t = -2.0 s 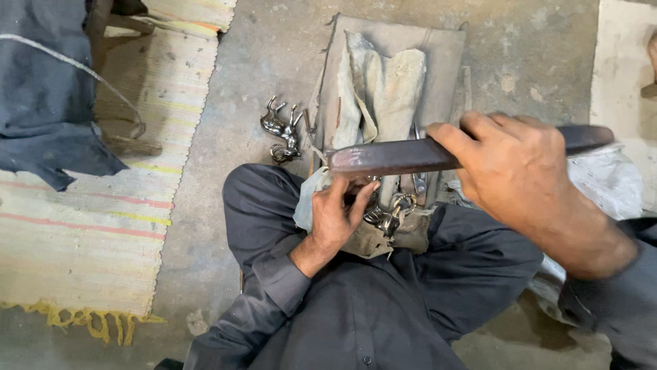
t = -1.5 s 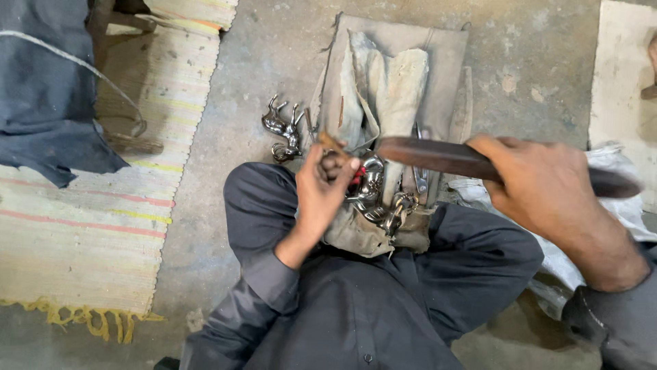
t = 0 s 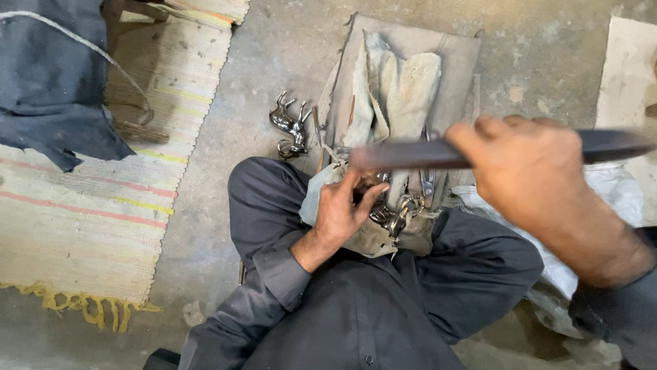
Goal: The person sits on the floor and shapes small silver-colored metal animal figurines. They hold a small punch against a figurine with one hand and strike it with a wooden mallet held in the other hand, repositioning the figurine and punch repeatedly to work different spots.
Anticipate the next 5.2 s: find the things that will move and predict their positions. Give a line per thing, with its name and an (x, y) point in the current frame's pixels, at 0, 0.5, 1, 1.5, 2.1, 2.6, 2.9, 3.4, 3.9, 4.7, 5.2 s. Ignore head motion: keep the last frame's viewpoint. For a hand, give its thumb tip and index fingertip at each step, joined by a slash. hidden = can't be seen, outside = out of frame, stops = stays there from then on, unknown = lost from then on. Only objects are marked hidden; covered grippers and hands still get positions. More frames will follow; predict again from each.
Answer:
dark wooden mallet stick: (501, 152) (500, 153) (505, 141) (511, 146) (503, 134) (529, 167) (494, 186) (522, 175) (511, 139) (477, 122) (522, 138)
small orange-brown punch: (368, 177) (373, 166) (376, 166) (368, 167) (366, 172) (364, 160) (403, 170) (399, 167) (386, 164) (363, 164) (390, 163)
left hand: (383, 190)/(370, 176) (386, 178)/(368, 167) (389, 179)/(371, 167) (381, 180)/(366, 168) (380, 182)/(365, 171) (380, 171)/(370, 148) (398, 187)/(405, 160) (398, 183)/(400, 157) (390, 179)/(379, 158) (379, 177)/(360, 168) (393, 178)/(387, 151)
right hand: (475, 149)/(455, 132) (481, 167)/(467, 129) (484, 146)/(473, 120) (489, 158)/(473, 129) (467, 138)/(446, 120) (503, 180)/(484, 151) (481, 196)/(494, 177) (505, 186)/(505, 157) (495, 150)/(487, 124) (456, 133)/(435, 107) (498, 150)/(477, 119)

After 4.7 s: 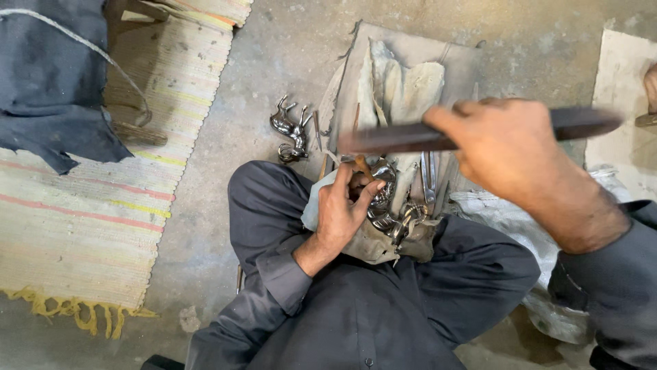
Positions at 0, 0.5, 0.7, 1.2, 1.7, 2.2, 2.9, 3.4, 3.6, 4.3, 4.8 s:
dark wooden mallet stick: (480, 132) (523, 148) (519, 171) (514, 192) (514, 154) (459, 120) (497, 117) (517, 159) (517, 173) (517, 141) (476, 138)
small orange-brown punch: (364, 170) (391, 169) (390, 167) (404, 176) (388, 170) (366, 163) (384, 161) (402, 169) (404, 167) (389, 163) (364, 162)
left hand: (380, 183)/(362, 173) (394, 185)/(389, 158) (393, 185)/(394, 154) (396, 191)/(409, 167) (390, 188)/(387, 164) (378, 179)/(361, 163) (389, 179)/(382, 155) (399, 188)/(404, 162) (398, 187)/(408, 161) (388, 181)/(387, 157) (377, 176)/(363, 162)
right hand: (458, 142)/(439, 116) (498, 159)/(478, 128) (500, 182)/(500, 154) (498, 193)/(507, 172) (492, 162)/(489, 136) (455, 134)/(439, 110) (486, 138)/(496, 109) (505, 176)/(507, 150) (501, 181)/(509, 157) (488, 156)/(502, 135) (464, 150)/(447, 121)

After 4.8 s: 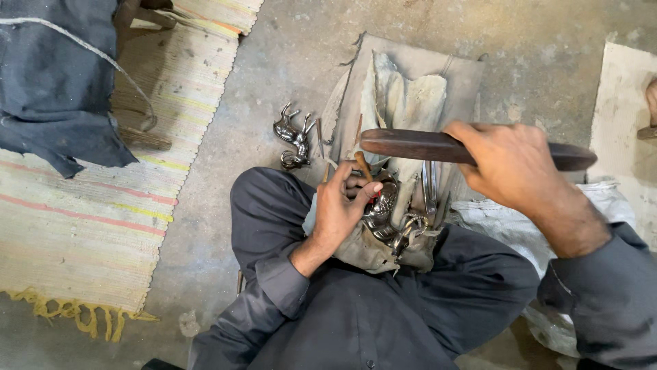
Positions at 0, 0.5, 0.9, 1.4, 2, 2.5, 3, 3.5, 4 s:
dark wooden mallet stick: (477, 150) (486, 125) (487, 141) (502, 191) (511, 198) (508, 185) (461, 141) (489, 114) (498, 141)
small orange-brown punch: (365, 171) (370, 166) (390, 166) (384, 151) (406, 181) (386, 165) (366, 167) (373, 163) (397, 165)
left hand: (378, 185)/(365, 171) (381, 182)/(370, 168) (393, 187)/(390, 161) (393, 177)/(394, 155) (396, 197)/(412, 173) (393, 182)/(387, 160) (381, 182)/(366, 169) (385, 181)/(372, 162) (397, 189)/(395, 166)
right hand: (465, 162)/(449, 132) (453, 132)/(426, 104) (491, 166)/(474, 136) (482, 205)/(490, 186) (496, 202)/(506, 176) (490, 195)/(481, 169) (451, 154)/(439, 125) (464, 132)/(442, 94) (490, 165)/(496, 142)

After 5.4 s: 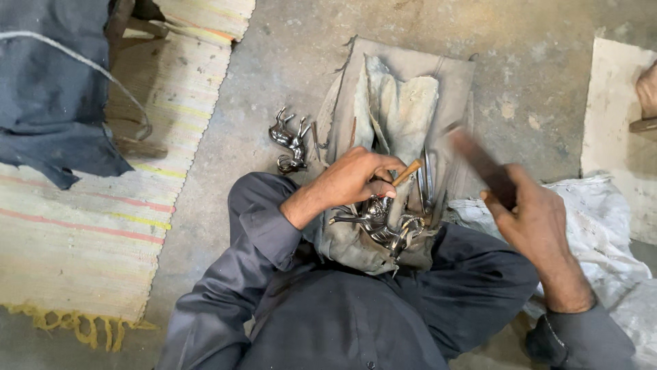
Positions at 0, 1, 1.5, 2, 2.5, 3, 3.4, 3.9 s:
dark wooden mallet stick: (500, 185) (472, 133) (474, 121) (492, 168) (499, 211) (501, 222) (492, 224) (476, 178)
small orange-brown punch: (402, 176) (367, 168) (373, 163) (400, 167) (410, 186) (414, 189) (409, 182) (375, 165)
left hand: (395, 194)/(407, 167) (380, 181)/(367, 169) (385, 183)/(372, 165) (395, 191)/(400, 166) (395, 204)/(414, 181) (399, 204)/(419, 184) (395, 199)/(413, 175) (384, 183)/(372, 166)
right hand: (485, 198)/(497, 174) (454, 145)/(429, 116) (461, 142)/(436, 107) (484, 182)/(484, 154) (487, 216)/(499, 192) (491, 224)/(508, 205) (483, 232)/(486, 205) (457, 187)/(470, 161)

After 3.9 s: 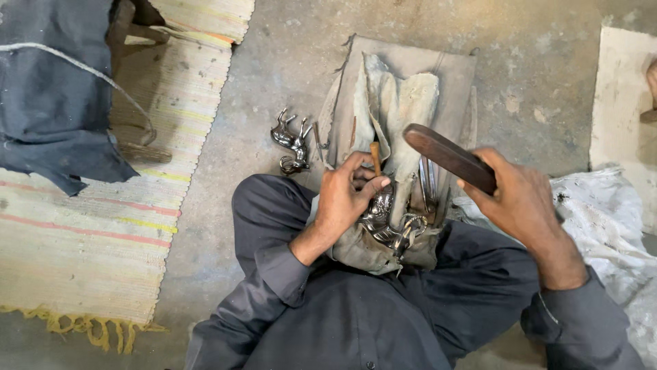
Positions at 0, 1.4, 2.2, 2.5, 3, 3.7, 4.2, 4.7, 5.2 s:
dark wooden mallet stick: (480, 175) (487, 128) (500, 218) (487, 193) (499, 129) (492, 128) (513, 160) (505, 187) (499, 179)
small orange-brown punch: (377, 163) (391, 161) (414, 177) (381, 166) (369, 167) (384, 164) (410, 168) (412, 175) (406, 171)
left hand: (386, 181)/(374, 165) (396, 184)/(390, 158) (401, 191)/(414, 169) (391, 184)/(379, 165) (384, 182)/(369, 169) (393, 182)/(380, 164) (404, 189)/(412, 162) (401, 194)/(410, 172) (403, 192)/(405, 169)
right hand: (461, 184)/(473, 157) (488, 156)/(475, 126) (484, 225)/(496, 202) (473, 204)/(477, 178) (472, 142)/(445, 116) (478, 141)/(471, 109) (502, 181)/(509, 151) (489, 200)/(505, 180) (485, 185)/(491, 158)

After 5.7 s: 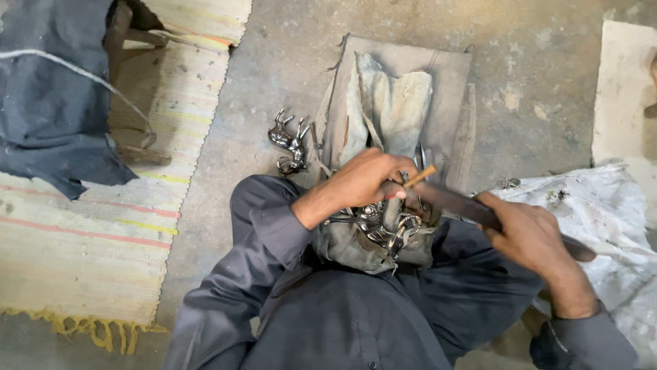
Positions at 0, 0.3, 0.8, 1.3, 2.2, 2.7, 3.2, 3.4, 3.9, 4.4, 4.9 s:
dark wooden mallet stick: (498, 219) (474, 221) (496, 180) (483, 206) (500, 207) (508, 184) (490, 228) (497, 211) (510, 181) (512, 140) (494, 133)
small orange-brown punch: (416, 179) (399, 163) (404, 166) (369, 145) (403, 166) (405, 172) (407, 183) (404, 171) (400, 164) (383, 154) (385, 158)
left hand: (405, 193)/(415, 174) (397, 184)/(399, 162) (398, 188)/(402, 164) (378, 167)/(375, 148) (392, 184)/(403, 160) (394, 189)/(405, 166) (391, 196)/(410, 176) (393, 188)/(410, 165) (391, 184)/(400, 160) (386, 178)/(381, 156) (385, 179)/(384, 153)
right hand: (481, 225)/(482, 202) (451, 229)/(456, 210) (478, 183)/(486, 155) (455, 212)/(463, 193) (470, 210)/(487, 202) (492, 193)/(506, 164) (479, 233)/(485, 206) (480, 216)/(496, 197) (490, 190)/(496, 156) (485, 152)/(471, 117) (479, 148)/(485, 123)

